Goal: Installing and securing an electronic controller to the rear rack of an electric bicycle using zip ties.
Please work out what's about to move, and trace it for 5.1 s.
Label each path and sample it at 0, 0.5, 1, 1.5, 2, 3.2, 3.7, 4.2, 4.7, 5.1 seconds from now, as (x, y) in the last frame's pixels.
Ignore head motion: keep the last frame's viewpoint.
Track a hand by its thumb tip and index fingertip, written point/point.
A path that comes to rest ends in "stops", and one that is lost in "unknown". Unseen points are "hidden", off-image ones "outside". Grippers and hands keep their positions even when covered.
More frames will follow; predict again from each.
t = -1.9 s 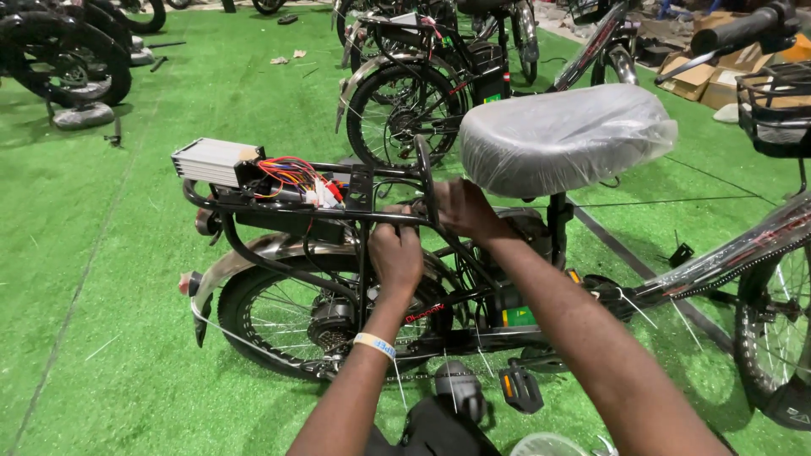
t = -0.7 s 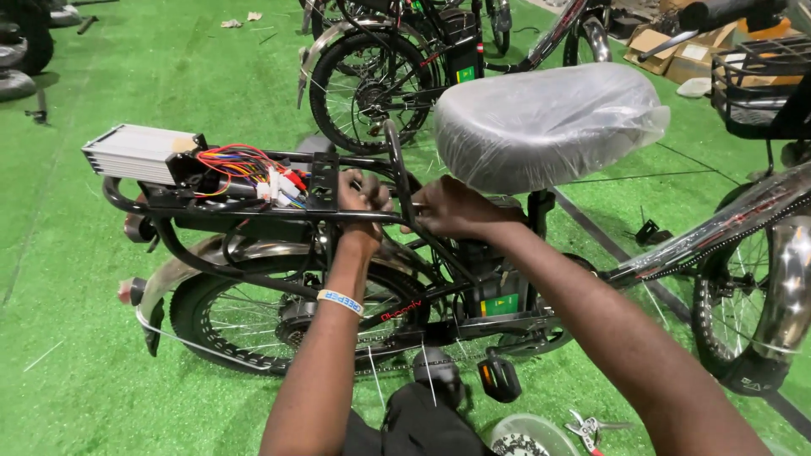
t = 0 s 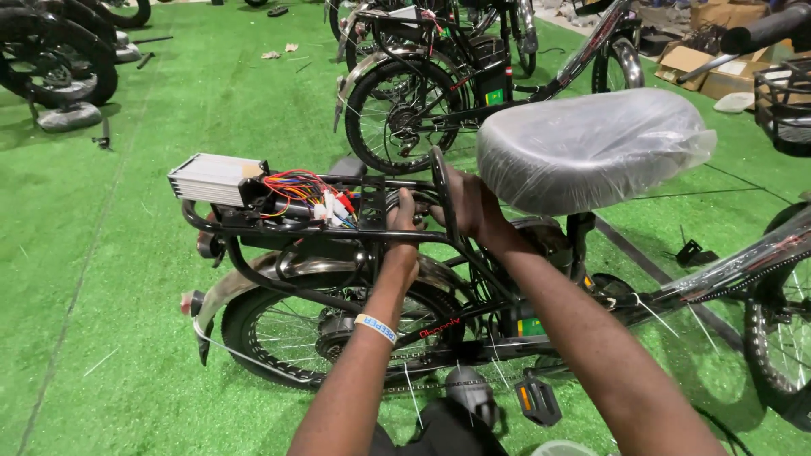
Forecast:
white zip tie: hidden hidden hidden (470, 208) (474, 201) (482, 224) (495, 220) (484, 222) (489, 227) (490, 239)
black cable bundle: (408, 203) (422, 206) (416, 213) (416, 216) (420, 217) (415, 214) (416, 219) (418, 225) stops
left hand: (404, 188)/(413, 200) (398, 184)/(404, 182) (424, 205)/(420, 193) (442, 217)/(428, 189) (436, 202)/(426, 188) (430, 203)/(422, 188) (428, 203)/(419, 187) (441, 221)/(418, 183) (434, 214)/(425, 198) (436, 208)/(425, 195)
right hand: (420, 208)/(438, 187) (442, 180)/(447, 191) (465, 218)/(476, 192) (462, 228)/(471, 221) (478, 206)/(489, 218) (502, 243)/(491, 239) (483, 224)/(477, 222) (486, 227)/(477, 222) (494, 235)/(482, 226) (501, 227)/(498, 229)

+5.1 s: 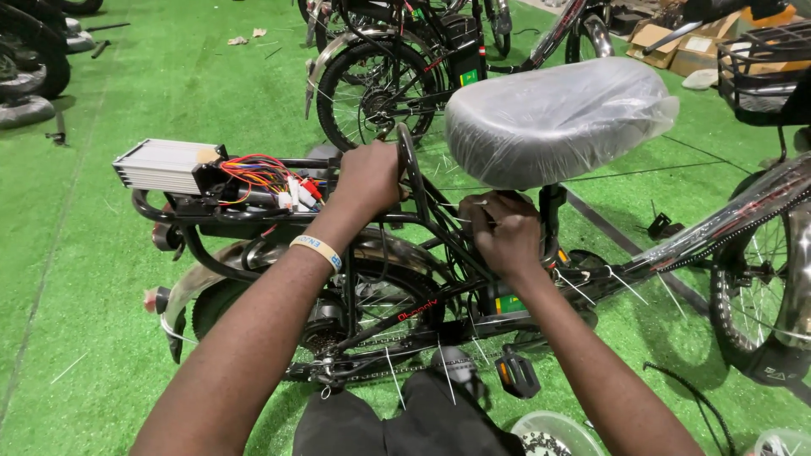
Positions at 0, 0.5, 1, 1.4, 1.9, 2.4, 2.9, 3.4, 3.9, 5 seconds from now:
white zip tie: (459, 218) (443, 206) (442, 204) (441, 203) (440, 201) (441, 197) (432, 217) (434, 209) stops
black cable bundle: (393, 209) (393, 211) (393, 197) (393, 197) (398, 197) (394, 199) (383, 201) (388, 199) (391, 194) (389, 191)
left hand: (404, 190)/(392, 177) (399, 183)/(389, 173) (395, 215)/(391, 234) (425, 240)/(413, 220) (439, 209)/(423, 204) (430, 204)/(432, 206) (408, 212)/(416, 219) (419, 204)/(421, 203) (416, 219)/(426, 216) (416, 230)/(417, 200)
right hand: (469, 206)/(466, 208) (448, 213)/(444, 208) (441, 212)/(433, 212) (441, 209)/(436, 209) (442, 207)/(435, 201) (448, 195)/(443, 190) (436, 228)/(438, 223) (430, 216)/(429, 211) (437, 213)/(434, 211) (447, 212)/(440, 207)

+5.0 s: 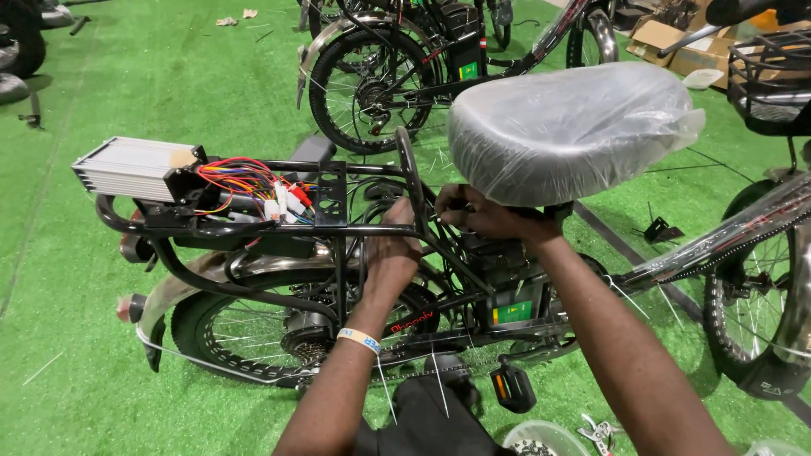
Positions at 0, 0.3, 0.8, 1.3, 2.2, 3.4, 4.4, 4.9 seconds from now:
left hand: (412, 235)/(414, 203) (411, 236)/(417, 215) (406, 232)/(415, 220) (413, 233)/(421, 212) (419, 233)/(415, 212) (419, 220)/(424, 222) (418, 232)/(417, 228) (431, 230)/(427, 221)
right hand: (447, 219)/(440, 213) (439, 209)/(441, 194) (439, 218)/(438, 199) (441, 219)/(443, 215) (440, 214)/(444, 205) (443, 222)/(444, 213) (447, 228)/(449, 213) (457, 230)/(446, 229)

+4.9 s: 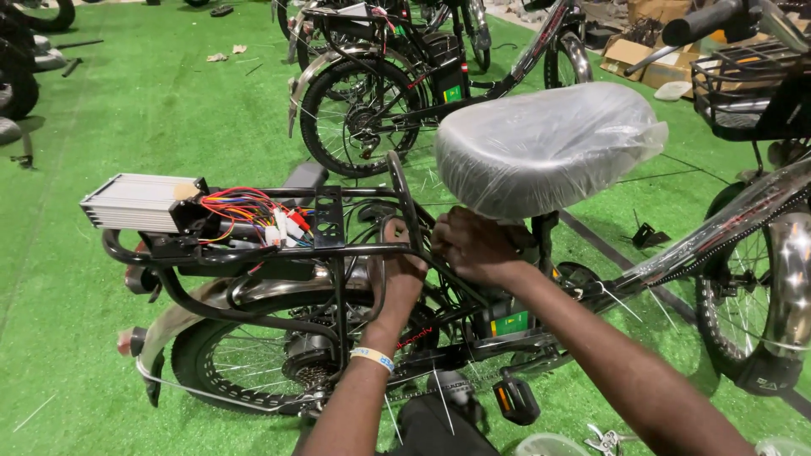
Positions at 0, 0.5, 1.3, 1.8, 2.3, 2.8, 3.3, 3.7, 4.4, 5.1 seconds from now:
white zip tie: hidden hidden (431, 253) (429, 239) (425, 232) (422, 236) (451, 232) (458, 231) (449, 231) (425, 238)
left hand: (423, 246)/(420, 237) (431, 245)/(410, 231) (424, 233)/(422, 247) (402, 240)/(403, 233) (429, 241)/(398, 224) (415, 224)/(411, 222) (412, 225)/(418, 234) (416, 223)/(418, 231) (410, 224)/(405, 231) (416, 238)/(392, 224)
right hand: (449, 245)/(438, 245) (438, 260)/(435, 261) (438, 263)/(441, 262) (442, 244)/(444, 247) (438, 214)/(444, 220) (419, 225)/(420, 229) (487, 241)/(473, 233) (489, 275)/(476, 256) (494, 268)/(494, 260) (429, 238)/(436, 241)

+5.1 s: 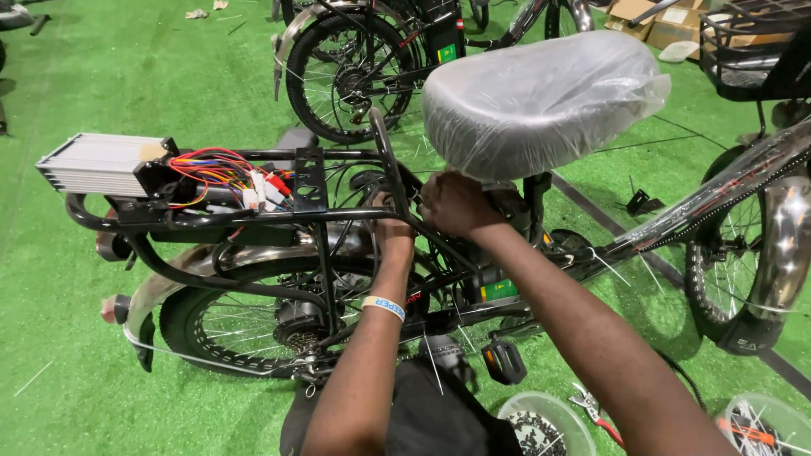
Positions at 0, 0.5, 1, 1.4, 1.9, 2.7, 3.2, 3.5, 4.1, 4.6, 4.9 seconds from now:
left hand: (408, 207)/(383, 192) (427, 214)/(406, 198) (385, 282)/(372, 269) (366, 301)/(360, 291) (350, 300)/(348, 296) (411, 213)/(418, 220) (409, 236)/(416, 252) (410, 238)/(414, 247) (389, 219)/(399, 228) (418, 242)/(425, 223) (413, 223)/(398, 211)
right hand: (421, 205)/(429, 209) (489, 223)/(493, 218) (485, 239)/(492, 256) (493, 227)/(492, 253) (489, 241)/(483, 270) (418, 201)/(426, 203) (418, 205)/(428, 204) (411, 199)/(418, 196) (417, 202)/(417, 198) (415, 212)/(431, 219) (421, 210)/(428, 211)

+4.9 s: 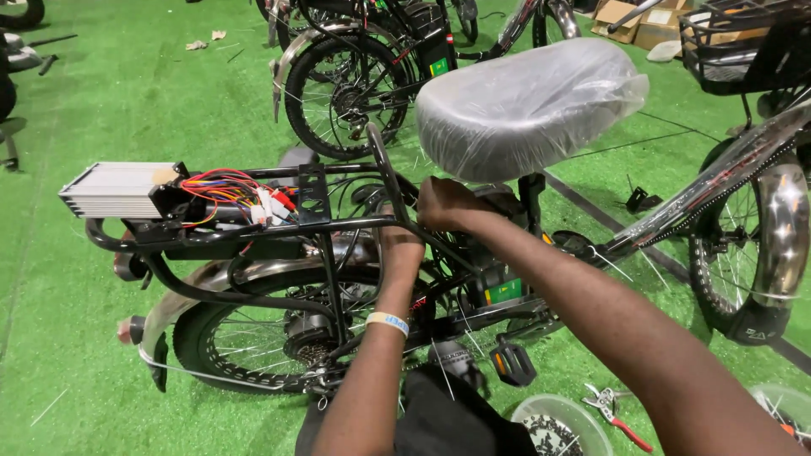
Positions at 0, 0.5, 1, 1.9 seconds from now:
black cable bundle: (374, 200) (373, 205) (370, 207) (346, 197)
left hand: (414, 233)/(399, 222) (417, 227)/(399, 221) (423, 205)/(404, 206) (353, 201)/(361, 194)
right hand: (422, 219)/(429, 220) (426, 213)/(425, 222) (429, 220)/(424, 225) (371, 212)/(372, 181)

